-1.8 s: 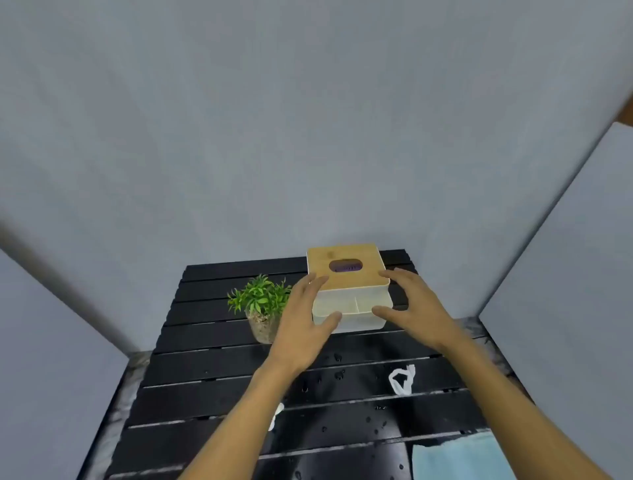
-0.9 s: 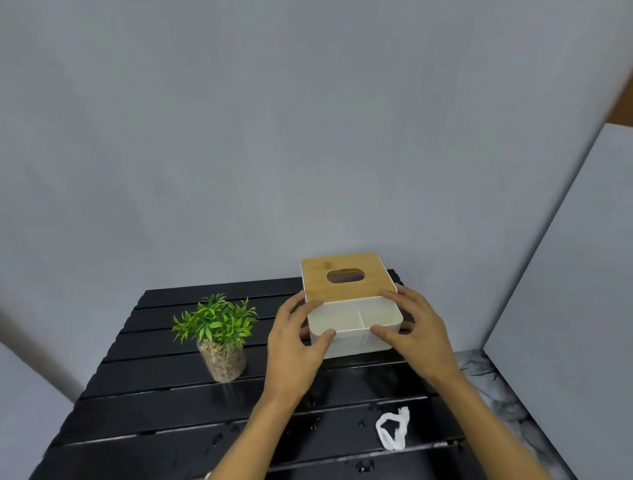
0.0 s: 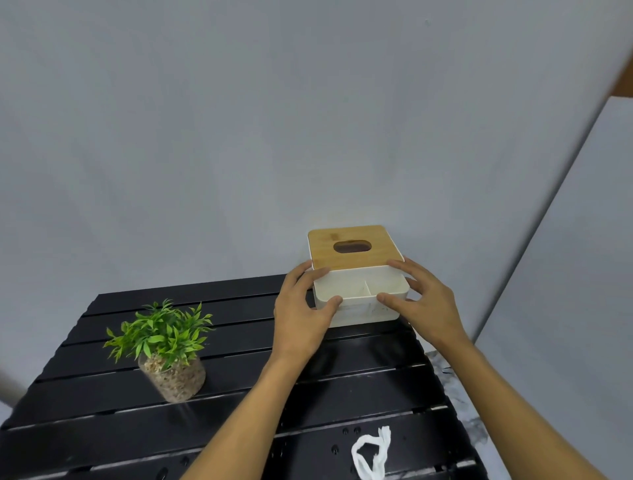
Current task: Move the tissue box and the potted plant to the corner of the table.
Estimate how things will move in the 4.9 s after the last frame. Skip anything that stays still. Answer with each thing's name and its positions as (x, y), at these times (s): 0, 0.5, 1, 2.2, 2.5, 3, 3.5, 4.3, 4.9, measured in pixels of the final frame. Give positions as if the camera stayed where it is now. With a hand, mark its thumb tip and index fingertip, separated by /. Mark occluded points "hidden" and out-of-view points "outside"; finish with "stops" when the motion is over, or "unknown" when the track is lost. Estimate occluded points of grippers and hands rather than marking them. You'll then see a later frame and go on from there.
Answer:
small green potted plant: (166, 351) (166, 351) (166, 351) (204, 320) (239, 295) (267, 263) stops
left hand: (340, 297)/(330, 268) (340, 298)/(328, 269) (286, 374)/(275, 335) (143, 394)/(152, 357) (180, 361)/(189, 332) (184, 358)/(194, 334) (186, 359)/(195, 335) (180, 362)/(188, 339) outside
right hand: (380, 293)/(390, 261) (380, 294)/(387, 261) (351, 336)/(369, 301) (190, 347)/(217, 313) (228, 318)/(250, 287) (257, 281)/(283, 257) (258, 272)/(283, 251) (257, 308)/(270, 289) outside

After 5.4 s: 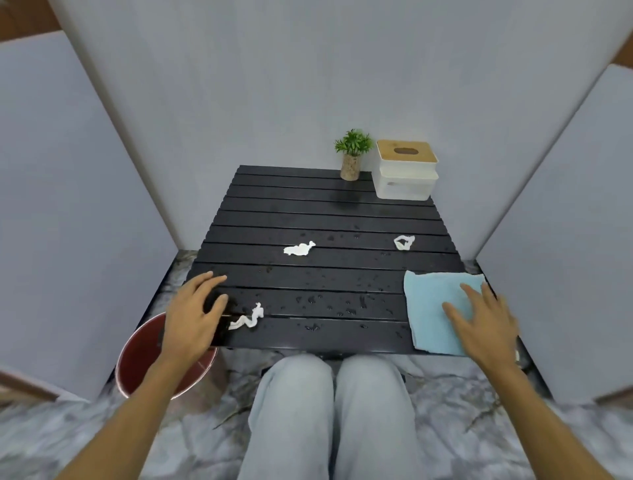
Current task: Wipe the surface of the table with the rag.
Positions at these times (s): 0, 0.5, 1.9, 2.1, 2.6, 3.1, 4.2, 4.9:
light blue rag: (458, 313) (455, 312) (444, 253) (446, 275) (433, 247) (344, 241) (350, 294) (333, 292)
ring-shaped crumpled white tissue: (404, 242) (404, 242) (404, 242) (404, 242) (398, 238) (318, 246) (268, 280) (268, 280)
left hand: (222, 295)/(223, 279) (221, 297)/(220, 286) (222, 298)/(222, 287) (223, 286)/(223, 274) (223, 284)/(224, 273) (223, 284)/(224, 272) (222, 288)/(224, 273) (206, 296)/(209, 282)
right hand: (446, 305)/(461, 289) (423, 300)/(439, 281) (447, 233)/(441, 224) (437, 261)/(438, 255) (415, 234)/(418, 229) (327, 236)/(324, 229) (345, 268)/(345, 253) (308, 280)/(311, 267)

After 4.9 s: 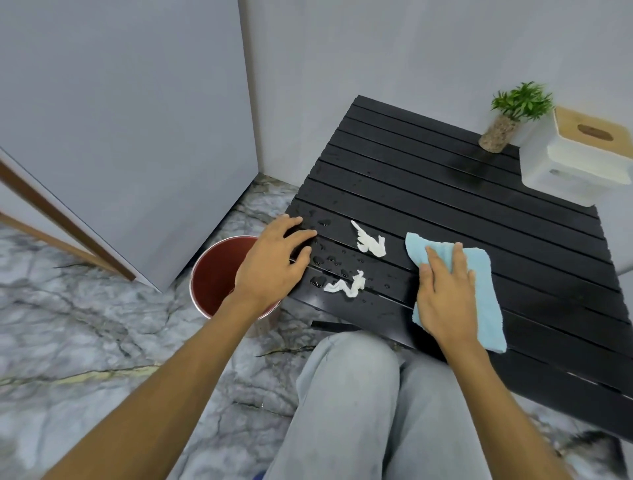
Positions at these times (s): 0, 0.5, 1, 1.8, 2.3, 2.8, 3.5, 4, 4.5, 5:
light blue rag: (458, 291) (424, 278) (375, 263) (321, 247) (259, 209) (371, 259) (314, 246) (237, 226) (373, 274) (347, 240)
ring-shaped crumpled white tissue: (376, 246) (370, 245) (331, 238) (282, 235) hidden hidden hidden hidden hidden hidden
crumpled white tissue wad: (366, 240) (362, 238) (328, 234) (277, 231) hidden hidden hidden hidden hidden hidden
twisted white tissue strip: (346, 286) (346, 286) (329, 282) (281, 272) hidden hidden hidden hidden hidden hidden
left hand: (307, 244)/(312, 228) (307, 243)/(310, 226) (222, 247)/(228, 232) (200, 275)/(194, 263) (196, 274)/(194, 262) (197, 275)/(194, 262) (199, 275)/(194, 261) (194, 263)/(188, 255) (298, 228)/(302, 203) (294, 226)/(296, 201)
right hand: (428, 265)/(430, 249) (392, 258)/(397, 237) (347, 244)/(350, 228) (294, 232)/(294, 218) (269, 176)/(255, 179) (359, 246)/(370, 222) (283, 233)/(282, 215) (248, 193)/(233, 179) (340, 263)/(351, 238) (315, 232)/(305, 214)

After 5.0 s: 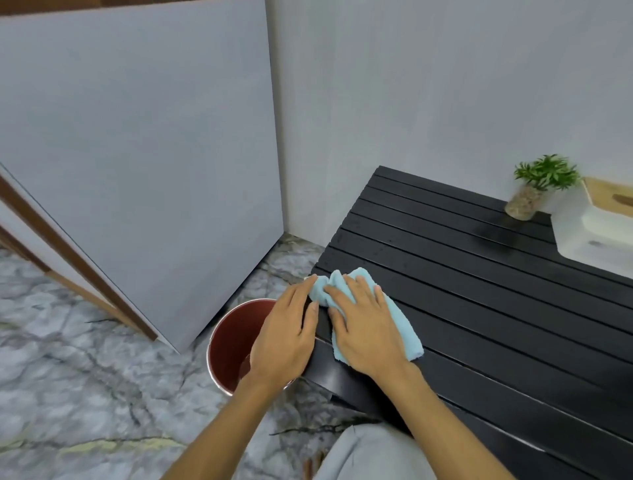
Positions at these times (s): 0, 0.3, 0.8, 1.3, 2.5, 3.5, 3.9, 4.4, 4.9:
light blue rag: (368, 315) (366, 282) (380, 256) (433, 298) (567, 439) outside outside (593, 365) outside
left hand: (313, 301)/(316, 273) (317, 301)/(316, 273) (326, 309)/(326, 287) (328, 312)/(326, 291) (348, 311)/(346, 288) (352, 311)/(349, 288) (353, 310)/(355, 287) (351, 310)/(350, 288) (351, 310)/(349, 287)
right hand: (335, 307)/(325, 286) (334, 276)/(331, 254) (352, 249)/(349, 232) (401, 288)/(399, 268) (546, 424)/(559, 400) outside outside/(628, 352) (578, 352)/(562, 337) outside

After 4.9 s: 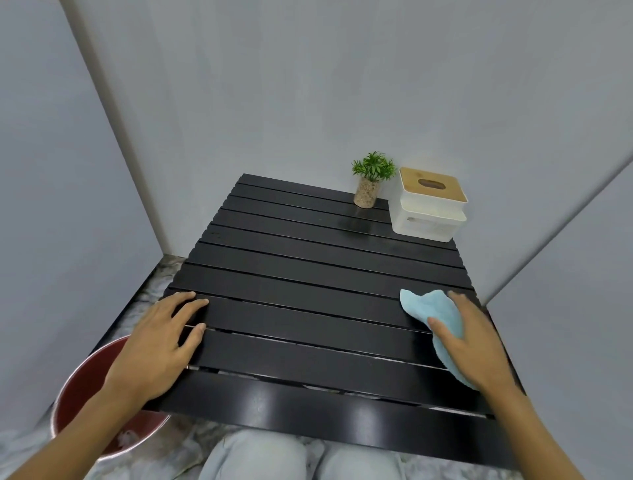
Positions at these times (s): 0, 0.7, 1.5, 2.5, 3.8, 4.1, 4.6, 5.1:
light blue rag: (445, 328) (440, 301) (342, 304) (338, 258) (282, 250) (240, 235) (219, 269) (392, 290)
left hand: (200, 324)/(205, 300) (201, 323)/(205, 300) (200, 323)/(205, 301) (200, 321)/(205, 297) (200, 322)/(205, 297) (201, 321)/(205, 296) (198, 326)/(204, 305) (214, 297)/(218, 277)
right hand: (434, 319)/(449, 295) (421, 282)/(421, 271) (318, 298)/(317, 279) (320, 248)/(327, 239) (263, 241)/(270, 229) (220, 228)/(223, 219) (198, 271)/(201, 254) (375, 279)/(384, 268)

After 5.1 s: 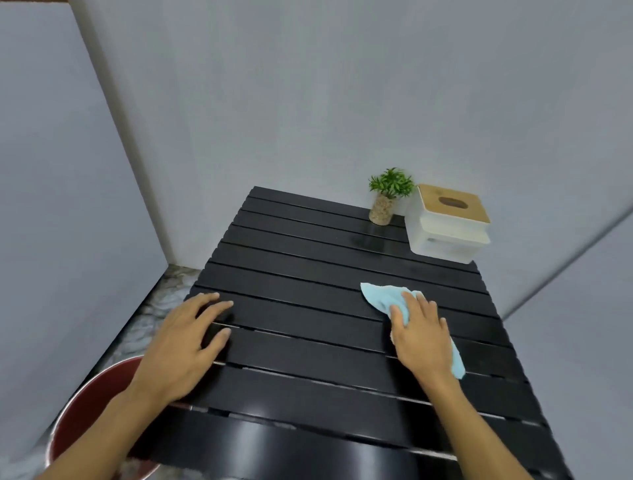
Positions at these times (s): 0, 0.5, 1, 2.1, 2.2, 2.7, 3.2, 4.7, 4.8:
light blue rag: (414, 321) (453, 286) (389, 284) (322, 251) (320, 261) (344, 243) (287, 214) (307, 424) (345, 431)
left hand: (226, 329)/(229, 304) (237, 323)/(241, 300) (236, 323)/(239, 300) (237, 321)/(242, 295) (236, 321)/(241, 294) (236, 323)/(241, 298) (237, 330)/(240, 300) (166, 418)/(172, 368) (193, 403)/(197, 360)
right hand: (397, 309)/(405, 294) (441, 269)/(446, 267) (371, 278)/(372, 264) (303, 247)/(307, 236) (301, 259)/(301, 245) (330, 232)/(336, 227) (271, 207)/(273, 200) (277, 425)/(280, 375) (320, 427)/(324, 377)

